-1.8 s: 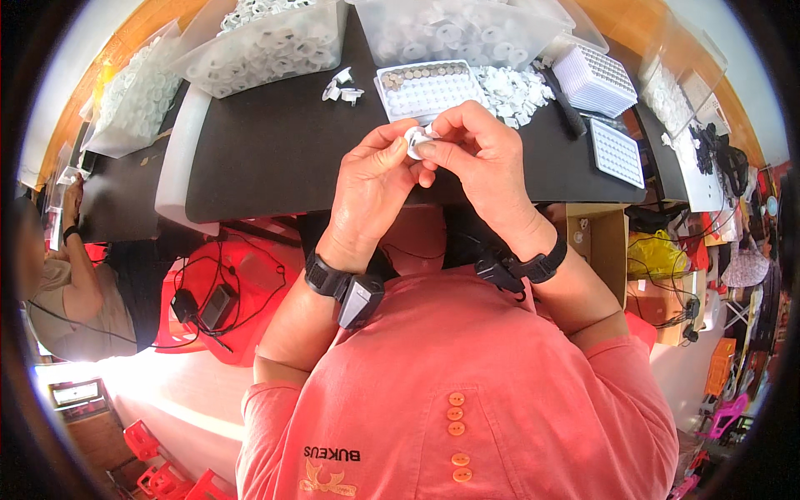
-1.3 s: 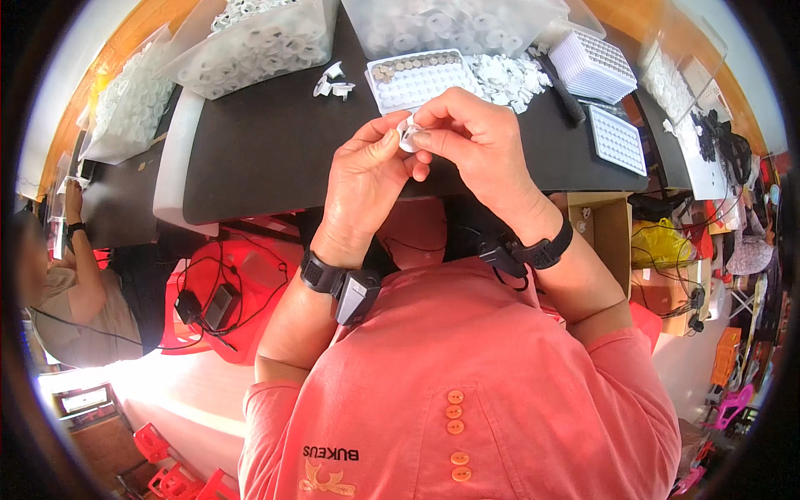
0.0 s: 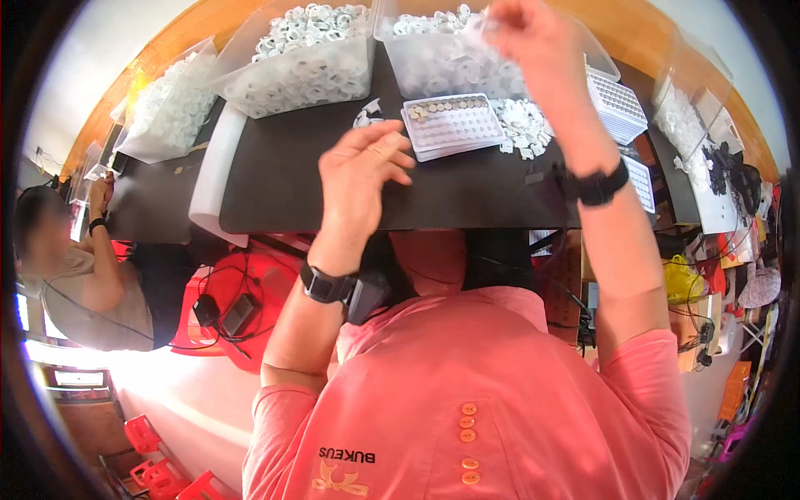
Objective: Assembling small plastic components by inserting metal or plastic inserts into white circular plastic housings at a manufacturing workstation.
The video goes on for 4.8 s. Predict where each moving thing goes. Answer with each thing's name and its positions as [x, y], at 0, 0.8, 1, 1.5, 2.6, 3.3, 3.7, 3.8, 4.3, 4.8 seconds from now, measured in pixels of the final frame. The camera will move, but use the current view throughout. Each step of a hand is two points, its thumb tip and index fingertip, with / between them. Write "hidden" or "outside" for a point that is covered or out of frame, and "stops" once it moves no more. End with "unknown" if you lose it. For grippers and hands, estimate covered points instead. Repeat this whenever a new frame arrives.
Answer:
white round plastic housing: [361, 119] [363, 135] [405, 157] [441, 177] [443, 161] [430, 156] [432, 156] [429, 153] [433, 163] [443, 170]
left hand: [391, 136]/[396, 127] [369, 143]/[364, 130] [404, 166]/[399, 151] [421, 176]/[438, 163] [435, 159]/[451, 152] [415, 153]/[431, 145] [416, 153]/[434, 146] [415, 149]/[431, 141] [422, 156]/[437, 150] [427, 163]/[445, 156]
right hand: [481, 42]/[482, 29] [433, 165]/[438, 157] [420, 157]/[422, 143] [452, 171]/[444, 142] [431, 116]/[427, 111] [448, 120]/[448, 114] [445, 158]/[447, 158] [440, 162]/[443, 161] [440, 163]/[445, 164] [453, 175]/[455, 174]

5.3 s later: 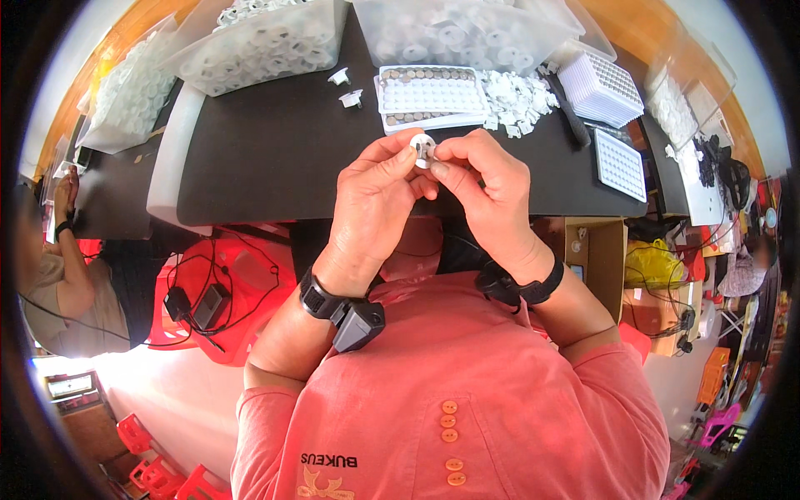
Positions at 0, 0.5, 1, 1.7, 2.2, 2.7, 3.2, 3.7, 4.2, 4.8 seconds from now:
left hand: [403, 147]/[419, 133] [413, 155]/[425, 139] [418, 158]/[430, 142] [405, 147]/[422, 138] [408, 149]/[425, 144] [398, 148]/[420, 142] [391, 147]/[418, 140] [392, 149]/[419, 142] [398, 146]/[419, 141] [401, 147]/[419, 142]
right hand: [440, 162]/[442, 157] [444, 163]/[444, 156] [447, 165]/[448, 154] [438, 161]/[438, 153] [436, 152]/[442, 147] [433, 158]/[432, 154] [400, 75]/[392, 73] [403, 77]/[395, 71] [437, 149]/[432, 141] [434, 160]/[437, 161]

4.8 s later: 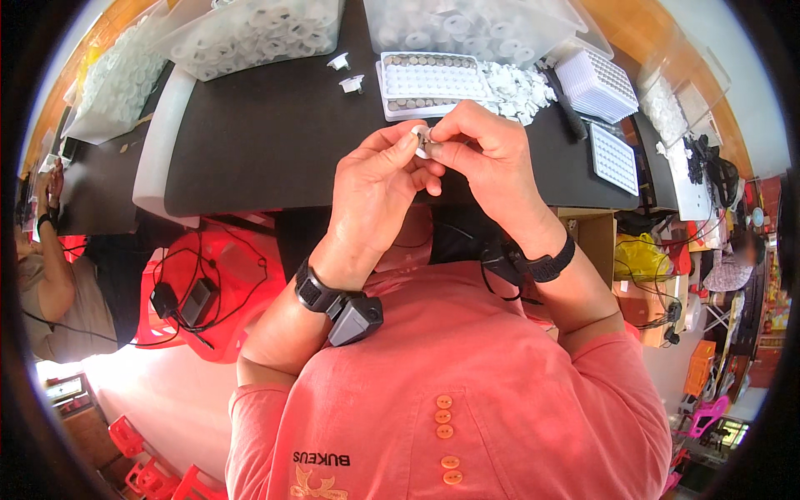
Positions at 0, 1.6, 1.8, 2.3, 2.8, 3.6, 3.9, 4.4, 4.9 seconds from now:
white round plastic housing: [422, 141] [432, 153] [425, 157] [429, 153] [432, 157] [428, 153] [422, 145] stops
small white plastic cover: hidden hidden hidden hidden hidden hidden [478, 134] [432, 138] [425, 131]
left hand: [406, 132]/[423, 129] [440, 162]/[440, 131] [443, 166]/[441, 137] [427, 162]/[433, 135] [427, 165]/[434, 139] [418, 155]/[429, 135] [404, 141]/[425, 127] [399, 141]/[420, 128] [398, 137]/[419, 125]
right hand: [439, 147]/[443, 148] [451, 162]/[455, 153] [448, 167]/[451, 158] [487, 143]/[493, 134] [533, 138]/[527, 131] [527, 132]/[520, 124] [487, 135]/[478, 117] [435, 135]/[431, 128] [435, 128]/[435, 122]

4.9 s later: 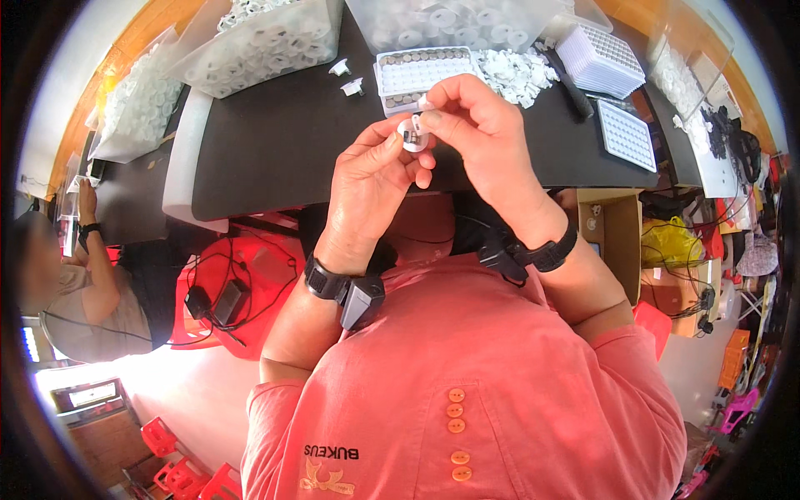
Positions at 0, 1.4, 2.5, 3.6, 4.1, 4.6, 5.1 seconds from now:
white round plastic housing: [352, 87] [352, 87] [352, 87] [355, 88] [355, 97] [397, 123] [414, 138]
left hand: [392, 132]/[414, 118] [390, 132]/[413, 118] [391, 137]/[416, 124] [351, 93]/[339, 76] [361, 101]/[350, 100] [373, 121]/[383, 97] [386, 121]/[417, 123]
right hand: [425, 118]/[425, 113] [418, 130]/[415, 133] [415, 143]/[414, 122] outside [406, 91]/[406, 85] [417, 113]/[410, 91] [431, 121]/[418, 90]

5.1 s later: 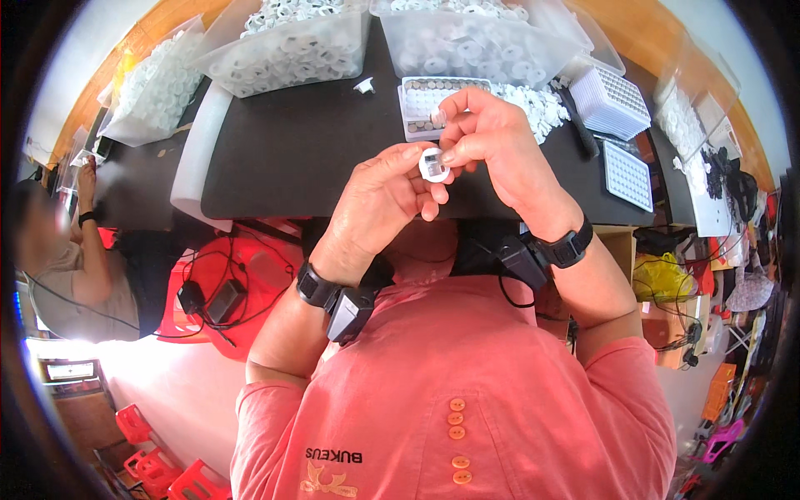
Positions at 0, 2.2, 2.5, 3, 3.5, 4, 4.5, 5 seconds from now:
white round plastic housing: [434, 165] [463, 160] stops
left hand: [410, 146]/[438, 151] [444, 143]/[461, 128] [441, 139]/[461, 126] [437, 140]/[458, 133] unknown
right hand: [453, 152]/[442, 120] [485, 102]/[486, 95] [484, 102]/[484, 95] [483, 98]/[485, 92] [482, 96]/[481, 95] [487, 92]/[487, 87] [490, 97]/[489, 91] [489, 104]/[491, 97]

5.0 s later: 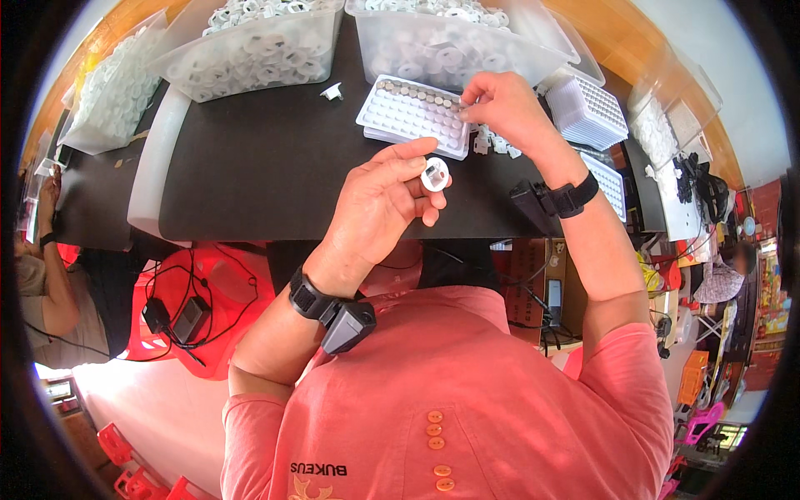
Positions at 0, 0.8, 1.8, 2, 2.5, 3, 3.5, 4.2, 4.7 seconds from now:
white round plastic housing: [435, 174] [457, 173] [417, 151] [407, 142] [394, 148] [413, 165] [408, 174] [418, 183] [427, 169]
silver button cell: hidden [460, 113] [454, 140] [380, 208] [367, 212] [429, 169] [412, 179] hidden hidden
left hand: [414, 158]/[437, 148] [442, 154]/[454, 144] [398, 143]/[415, 132] [380, 134]/[394, 124] [368, 141]/[387, 131] [385, 156]/[407, 144] [391, 165]/[407, 154] [404, 176]/[418, 164] [406, 161]/[424, 151]
right hand: [465, 113]/[468, 105] [465, 114]/[468, 108] [459, 150]/[460, 137] [395, 210]/[397, 198] [383, 217]/[380, 210] [434, 178]/[437, 168] [426, 177]/[429, 177] [425, 179]/[432, 177] [464, 104]/[468, 97]

